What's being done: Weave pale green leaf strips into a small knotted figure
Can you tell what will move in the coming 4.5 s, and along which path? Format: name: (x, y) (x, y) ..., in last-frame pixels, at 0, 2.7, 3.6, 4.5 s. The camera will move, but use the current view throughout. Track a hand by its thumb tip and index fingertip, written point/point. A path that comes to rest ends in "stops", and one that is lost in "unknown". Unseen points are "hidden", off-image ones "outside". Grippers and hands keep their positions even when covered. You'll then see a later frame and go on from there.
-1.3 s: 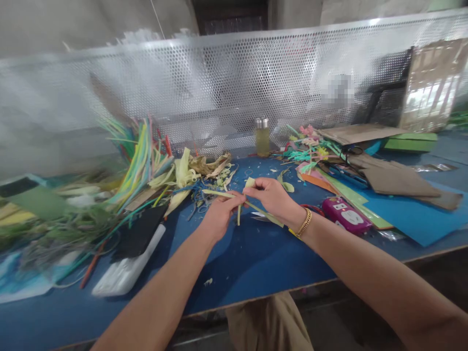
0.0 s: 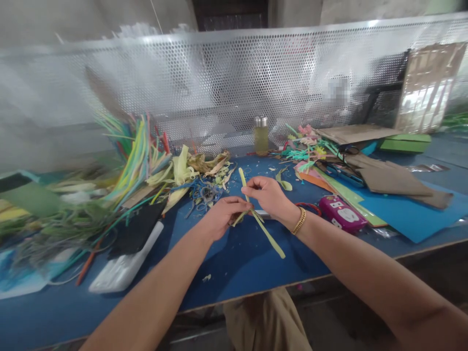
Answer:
pale green knotted leaf strips: (249, 205) (238, 193) (246, 199) (242, 193)
left hand: (254, 208)/(249, 210) (233, 192)/(241, 188) (252, 203)/(252, 197) (245, 193)/(239, 189)
right hand: (242, 189)/(249, 194) (238, 287)/(234, 268) (253, 205)/(250, 211) (254, 208)/(247, 200)

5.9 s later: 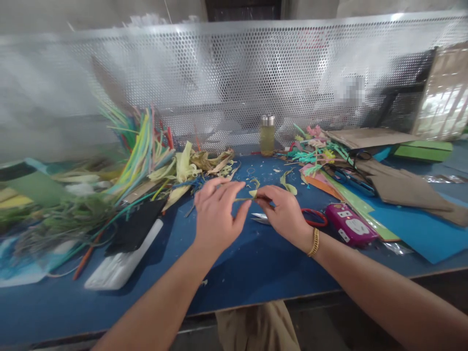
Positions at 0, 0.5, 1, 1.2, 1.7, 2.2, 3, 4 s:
pale green knotted leaf strips: (252, 197) (249, 196) (249, 200) (247, 208) (249, 200) (249, 211) (258, 193) (251, 201)
left hand: (247, 203)/(247, 186) (251, 204)/(258, 204) (247, 207)/(251, 208) (244, 209)/(249, 213) (244, 205)/(248, 211) (245, 210)/(246, 219) (217, 184)/(223, 181) (247, 197)/(252, 203)
right hand: (260, 200)/(256, 202) (258, 204)/(250, 202) (255, 207)/(251, 208) (255, 209)/(250, 212) (255, 206)/(250, 203) (255, 212)/(250, 217) (260, 195)/(263, 191) (256, 199)/(253, 201)

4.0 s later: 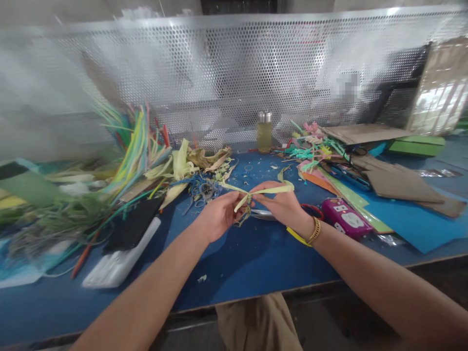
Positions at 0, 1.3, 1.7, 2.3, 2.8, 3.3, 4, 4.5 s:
left hand: (244, 193)/(248, 199) (247, 198)/(243, 195) (245, 193)/(241, 192) (247, 196)/(248, 199) (252, 201)/(251, 199) (248, 199)/(250, 197) (243, 194)/(242, 192) (247, 199)/(250, 197)
right hand: (253, 195)/(250, 197) (252, 205)/(254, 210) (254, 202)/(251, 203) (255, 199)/(251, 202) (256, 200)/(255, 202) (255, 202)/(253, 198) (260, 195)/(254, 195) (255, 197)/(252, 201)

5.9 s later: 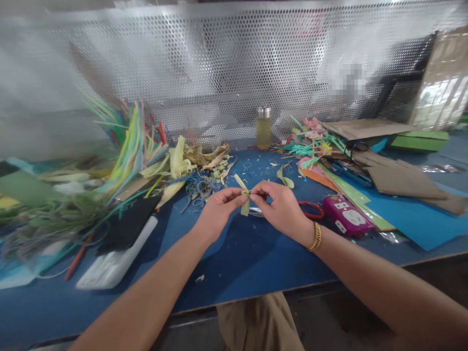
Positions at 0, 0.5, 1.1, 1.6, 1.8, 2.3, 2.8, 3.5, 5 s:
pale green knotted leaf strips: (247, 195) (245, 197) (242, 199) (246, 197) (246, 196) (247, 195) (247, 193) (241, 195) (243, 205)
left hand: (249, 198)/(249, 195) (248, 196)/(247, 199) (251, 205)/(248, 208) (250, 203)/(249, 202) (250, 202)/(250, 203) (248, 199)/(248, 198) (250, 201)/(247, 193) (241, 193)/(238, 192) (247, 215)/(249, 204)
right hand: (254, 198)/(253, 201) (252, 199)/(252, 201) (244, 216)/(247, 221) (247, 201)/(250, 203) (249, 198)/(252, 199) (253, 197)/(256, 200) (255, 195)/(259, 201) (250, 201)/(249, 204) (249, 206)/(249, 209)

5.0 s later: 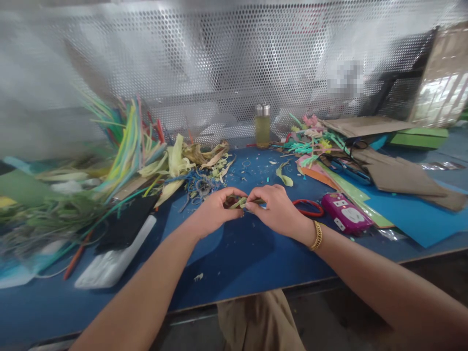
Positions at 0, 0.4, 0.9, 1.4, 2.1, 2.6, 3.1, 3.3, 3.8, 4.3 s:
pale green knotted leaf strips: (241, 203) (242, 199) (234, 190) (230, 186) (232, 189) (239, 195) (243, 194) (246, 195) (247, 198) (248, 199)
left hand: (246, 213)/(248, 202) (249, 209)/(248, 196) (240, 194)/(233, 184) (233, 189)/(228, 182) (236, 189)/(229, 184) (244, 199)/(236, 194) (247, 200)/(241, 192) stops
right hand: (248, 204)/(248, 207) (249, 203)/(249, 207) (265, 182)/(244, 190) (252, 194)/(239, 188) (246, 210)/(243, 201) (248, 207)/(240, 207) (248, 194)/(251, 200) (246, 195)/(251, 200) (250, 197)/(254, 206) (247, 198)/(253, 201)

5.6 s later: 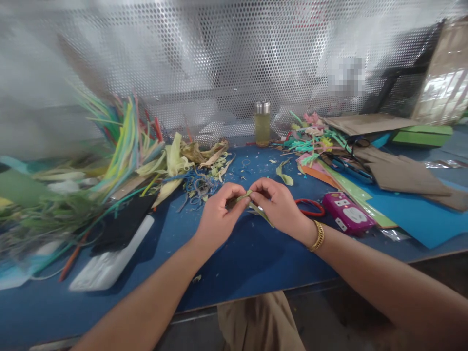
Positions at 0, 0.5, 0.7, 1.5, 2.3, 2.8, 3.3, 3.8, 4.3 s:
left hand: (250, 199)/(248, 199) (245, 196)/(246, 196) (246, 197)/(246, 197) (247, 202)/(245, 204) (237, 190)/(237, 195) (242, 196)/(241, 198) (244, 196)/(241, 197) (250, 197)/(244, 208) (242, 195)/(237, 203)
right hand: (252, 194)/(252, 196) (250, 198)/(252, 202) (250, 197)/(253, 201) (250, 203)/(254, 205) (250, 199)/(253, 202) (245, 208)/(248, 201) (247, 204)/(252, 211) (250, 194)/(257, 202) (254, 188)/(263, 195)

